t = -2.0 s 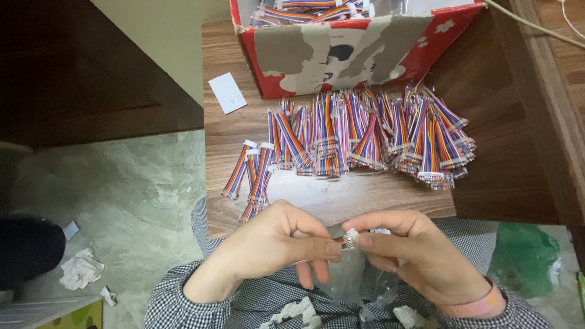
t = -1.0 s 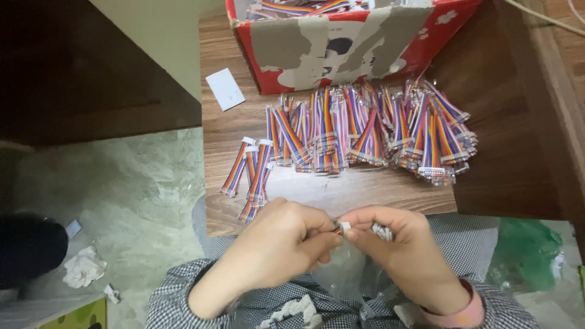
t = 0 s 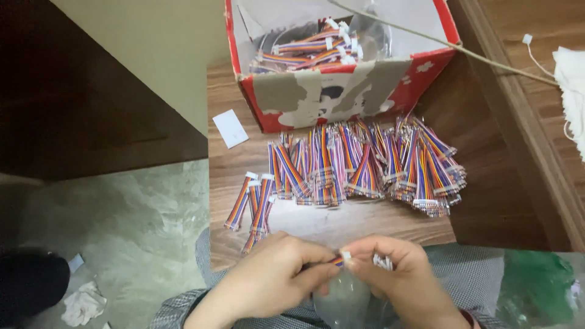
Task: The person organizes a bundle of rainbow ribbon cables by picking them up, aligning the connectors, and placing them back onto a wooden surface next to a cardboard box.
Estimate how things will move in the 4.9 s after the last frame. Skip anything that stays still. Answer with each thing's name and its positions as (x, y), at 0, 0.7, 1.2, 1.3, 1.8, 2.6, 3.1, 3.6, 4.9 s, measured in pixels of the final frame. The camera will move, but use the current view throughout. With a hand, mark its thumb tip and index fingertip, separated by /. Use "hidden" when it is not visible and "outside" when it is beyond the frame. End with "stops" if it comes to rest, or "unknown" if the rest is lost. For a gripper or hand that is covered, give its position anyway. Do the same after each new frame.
rainbow ribbon cable: (335, 262) (334, 260) (325, 253) (324, 253) (273, 224) (273, 218) (273, 213) stops
rainbow ribbon cable: (290, 171) (290, 171) (290, 171) (290, 171) (290, 171) (326, 190) (325, 233) (340, 290) (338, 274)
white connector housing: (346, 256) (347, 260) (343, 252) (340, 252) (312, 228) (267, 192) stops
left hand: (328, 273)/(325, 289) (331, 266)/(322, 287) (325, 260)/(322, 262) (324, 261)/(321, 269) (269, 200)/(260, 187) (308, 220)/(315, 223) (326, 230)/(343, 228) (360, 271)/(366, 281) (337, 281)/(339, 294)
right hand: (351, 266)/(344, 258) (351, 275)/(341, 260) (352, 259)/(342, 246) (349, 261)/(340, 248) (364, 232)/(346, 226) (348, 227)/(323, 216) (340, 273)/(330, 270) (352, 248)/(343, 252) (363, 260)/(345, 241)

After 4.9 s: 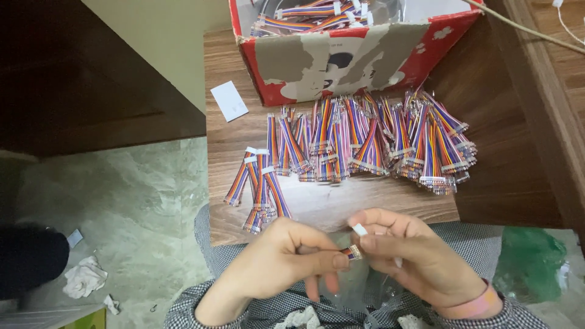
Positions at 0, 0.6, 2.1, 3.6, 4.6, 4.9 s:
rainbow ribbon cable: (342, 256) (341, 248) (335, 236) (328, 235) hidden hidden
rainbow ribbon cable: (292, 145) (292, 145) (292, 145) (292, 145) (287, 131) (312, 158)
white connector housing: (360, 229) (356, 237) (349, 231) (339, 233) hidden hidden
left hand: (340, 263)/(343, 276) (337, 253)/(340, 268) (336, 250)/(330, 267) (327, 245)/(322, 263) (298, 150)/(283, 156) (298, 179)/(306, 176)
right hand: (367, 242)/(348, 222) (368, 244)/(349, 237) (354, 243)/(345, 233) (344, 245)/(337, 235) (359, 213)/(341, 210) (354, 207)/(326, 196)

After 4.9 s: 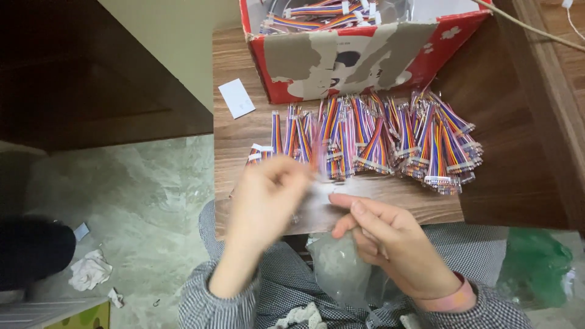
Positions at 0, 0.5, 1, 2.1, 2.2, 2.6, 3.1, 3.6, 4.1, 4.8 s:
rainbow ribbon cable: (317, 160) (334, 207) (348, 261) (355, 247) (353, 246) (353, 240) (353, 256) (351, 250) (349, 249) (346, 247)
white connector housing: hidden hidden hidden (362, 224) (361, 229) (357, 226) (363, 240) (364, 244) (362, 244) (360, 247)
left hand: (302, 180)/(311, 177) (340, 216)/(349, 230) (369, 246)/(379, 257) (357, 257)/(366, 260) (351, 254)/(363, 259) (352, 249)/(362, 251) (350, 269)/(351, 278) (348, 262)/(348, 275) (347, 259)/(345, 275) (345, 262)/(341, 274)
right hand: (358, 209)/(330, 198) (347, 249)/(337, 243) (378, 219)/(359, 227) (372, 222)/(348, 209) (369, 230)/(343, 218) (374, 228)/(356, 217) (372, 245)/(358, 237) stops

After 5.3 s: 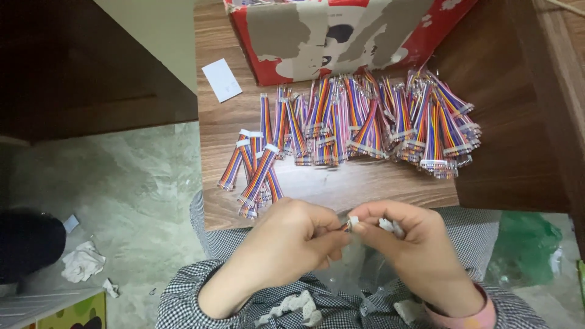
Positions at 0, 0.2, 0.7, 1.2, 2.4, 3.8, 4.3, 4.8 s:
rainbow ribbon cable: (343, 228) (340, 231) (341, 218) (337, 230) (304, 199) (250, 169) stops
rainbow ribbon cable: hidden hidden hidden hidden hidden (341, 180) (345, 225) (350, 232)
white connector housing: (353, 222) (352, 229) (351, 217) (349, 223) hidden (268, 146) stops
left hand: (343, 240)/(331, 258) (338, 240)/(330, 258) (341, 233)/(343, 242) (330, 232)/(338, 237) (303, 201)/(308, 204) (353, 210)/(366, 201) (361, 209)/(375, 218) (367, 223)/(374, 228)
right hand: (360, 232)/(351, 218) (359, 240)/(349, 229) (359, 227)/(349, 216) (358, 231)/(346, 219) (355, 211)/(344, 197) (355, 223)/(339, 218) (389, 197)/(367, 196) (378, 196)/(354, 202)

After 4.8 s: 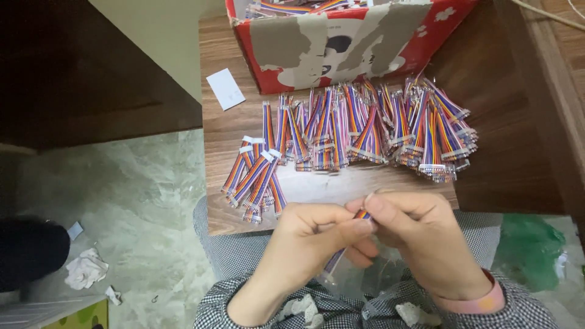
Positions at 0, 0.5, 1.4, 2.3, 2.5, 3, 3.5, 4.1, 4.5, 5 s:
rainbow ribbon cable: (347, 239) (346, 214) (332, 258) (342, 245) (321, 262) (321, 262) (343, 243) (320, 261) stops
white connector housing: hidden (367, 208) (364, 238) stops
left hand: (363, 230)/(370, 235) (348, 225)/(358, 224) (348, 259)/(350, 270) (346, 256)/(341, 270) (345, 259)/(343, 273) (345, 257)/(343, 270) (344, 254)/(337, 268) (344, 256)/(342, 269) (342, 255)/(339, 271) (348, 258)/(340, 272)
right hand: (374, 204)/(351, 211) (379, 216)/(360, 196) (375, 245)/(360, 236) (374, 239)/(358, 230) stops

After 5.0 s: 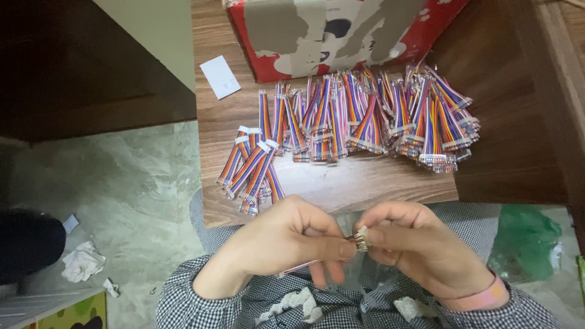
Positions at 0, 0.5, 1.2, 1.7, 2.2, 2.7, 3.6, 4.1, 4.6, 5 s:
rainbow ribbon cable: (322, 256) (322, 256) (348, 234) (349, 232) (349, 235) (350, 236) (350, 230) (355, 228) (352, 234) (353, 236)
white connector housing: (362, 233) (362, 232) hidden hidden hidden hidden (365, 219) (366, 224) (367, 228) (366, 229)
left hand: (349, 251)/(341, 265) (348, 250)/(346, 264) (348, 244)/(348, 258) (348, 243)/(353, 252) (348, 245)/(353, 255) (351, 248)/(354, 253) (350, 242)/(357, 246) (355, 238)/(362, 242) (349, 244)/(347, 257) (349, 244)/(347, 257)
right hand: (374, 233)/(362, 225) (374, 232)/(362, 227) (372, 225)/(361, 226) (374, 224)/(363, 228) (372, 224)/(361, 228) (369, 226)/(361, 230) (374, 221)/(356, 203) (375, 235)/(352, 217) (379, 228)/(362, 223) (378, 230)/(360, 223)

